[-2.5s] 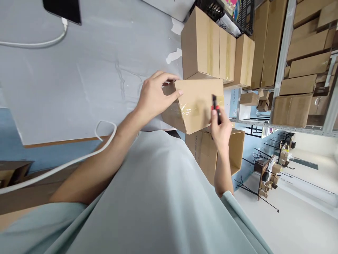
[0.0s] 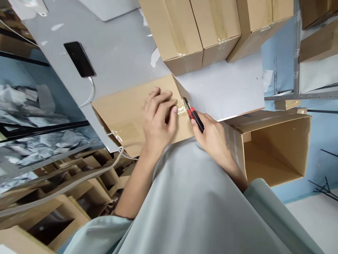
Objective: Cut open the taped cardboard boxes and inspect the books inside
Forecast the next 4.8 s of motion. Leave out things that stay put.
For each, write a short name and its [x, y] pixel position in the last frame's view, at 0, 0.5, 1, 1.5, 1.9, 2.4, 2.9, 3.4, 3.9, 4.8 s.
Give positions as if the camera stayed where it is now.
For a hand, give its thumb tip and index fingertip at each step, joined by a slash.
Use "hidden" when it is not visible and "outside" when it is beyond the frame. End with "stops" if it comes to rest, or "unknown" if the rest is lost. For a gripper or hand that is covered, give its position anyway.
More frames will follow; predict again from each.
taped cardboard box: [142, 115] [138, 117] [132, 118] [138, 121] [142, 114] [127, 119] [154, 108] [136, 116] [144, 114] [136, 114]
red and black utility knife: [193, 115] [193, 115] [186, 110] [208, 131] [205, 110] [186, 106] [204, 107] [214, 100] [207, 100] [207, 100]
left hand: [176, 110]/[178, 100] [178, 111]/[179, 102] [176, 110]/[180, 105] [157, 118]/[150, 103] [101, 126]/[67, 115] [84, 133]/[92, 128] [120, 114]/[129, 111] [104, 124]/[102, 115] [107, 122]/[90, 116] [129, 155]/[132, 160]
right hand: [193, 120]/[189, 115] [191, 121]/[190, 116] [189, 124]/[190, 124] [202, 135]/[205, 131] [194, 99]/[198, 106] [177, 102]/[185, 104] [195, 98]/[201, 101] [205, 92]/[210, 90] [170, 100]/[178, 77] [151, 44]/[157, 44]

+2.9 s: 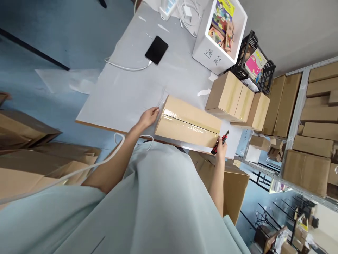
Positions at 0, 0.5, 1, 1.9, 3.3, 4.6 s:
taped cardboard box: [189, 123] [191, 124] [186, 123] [188, 122] [181, 124] [189, 121]
red and black utility knife: [221, 143] [217, 140] [213, 137] stops
left hand: [160, 108]/[161, 109] [175, 117]/[175, 110] [165, 113]/[156, 101] [176, 148]/[174, 153] [203, 149]/[202, 143] unknown
right hand: [220, 136]/[217, 138] [216, 133]/[217, 133] [212, 129]/[219, 121] [220, 102]/[219, 102] [203, 134]/[201, 135] [220, 141]/[218, 135]

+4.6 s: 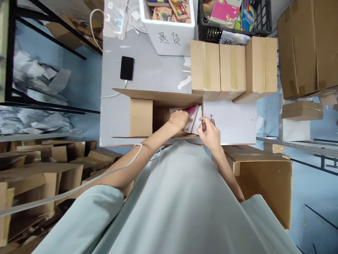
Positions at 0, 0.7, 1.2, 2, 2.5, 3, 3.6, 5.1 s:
taped cardboard box: [165, 117] [165, 118] [162, 125] [158, 121] stops
pink children's book: hidden [177, 119] [165, 104] [86, 4] outside hidden hidden outside
right hand: [201, 127]/[198, 120] [201, 127]/[199, 121] [200, 126]/[198, 119] [110, 40]/[151, 22] unknown

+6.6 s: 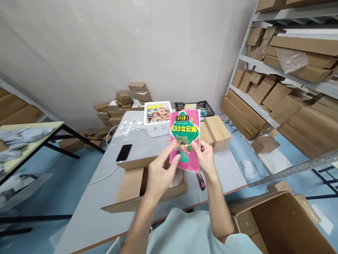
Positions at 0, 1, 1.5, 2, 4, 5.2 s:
taped cardboard box: [148, 182] [148, 182] [148, 182] [148, 182] [157, 180] hidden
pink children's book: [185, 140] [202, 144] [163, 138] [145, 162] [200, 109] [200, 109]
left hand: [180, 155]/[177, 142] [208, 160]/[211, 158] [163, 138]/[164, 143] unknown

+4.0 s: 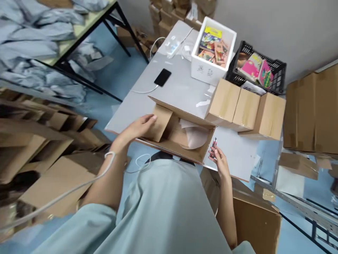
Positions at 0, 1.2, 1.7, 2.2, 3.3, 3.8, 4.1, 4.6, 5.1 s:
taped cardboard box: [180, 131] outside outside outside hidden hidden hidden hidden hidden
taped cardboard box: [270, 117] [270, 117] [270, 117] [270, 117] [263, 119] [261, 118] [263, 141] [222, 150] [184, 137]
left hand: [161, 118]/[159, 120] outside outside outside [236, 139]/[238, 131] [261, 143]/[257, 126] [269, 144]/[267, 126] [245, 124]/[247, 115] [167, 104]/[173, 103]
right hand: [214, 149]/[212, 145] [53, 198]/[74, 183] outside/[7, 201] [25, 199]/[51, 185] [255, 132]/[272, 141] [277, 134]/[280, 137] [294, 153]/[296, 153] [227, 185]/[259, 181] [144, 159]/[155, 142]

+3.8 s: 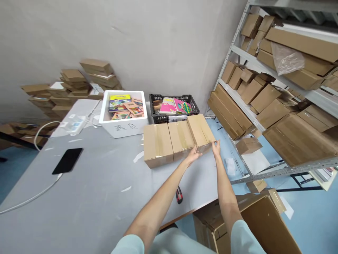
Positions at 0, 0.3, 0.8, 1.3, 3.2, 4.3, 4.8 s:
taped cardboard box: [201, 133] [211, 148] [175, 185] [131, 207] [130, 205] [118, 214] [121, 206]
left hand: [206, 153]/[198, 141] [206, 151]/[200, 138] [156, 158]/[162, 147] [62, 197]/[80, 187] outside/[76, 251] outside/[40, 248] outside/[63, 251]
right hand: [213, 138]/[219, 137] [224, 145]/[231, 142] [163, 232]/[188, 198] outside [164, 204]/[158, 210] [153, 198]/[157, 193] unknown

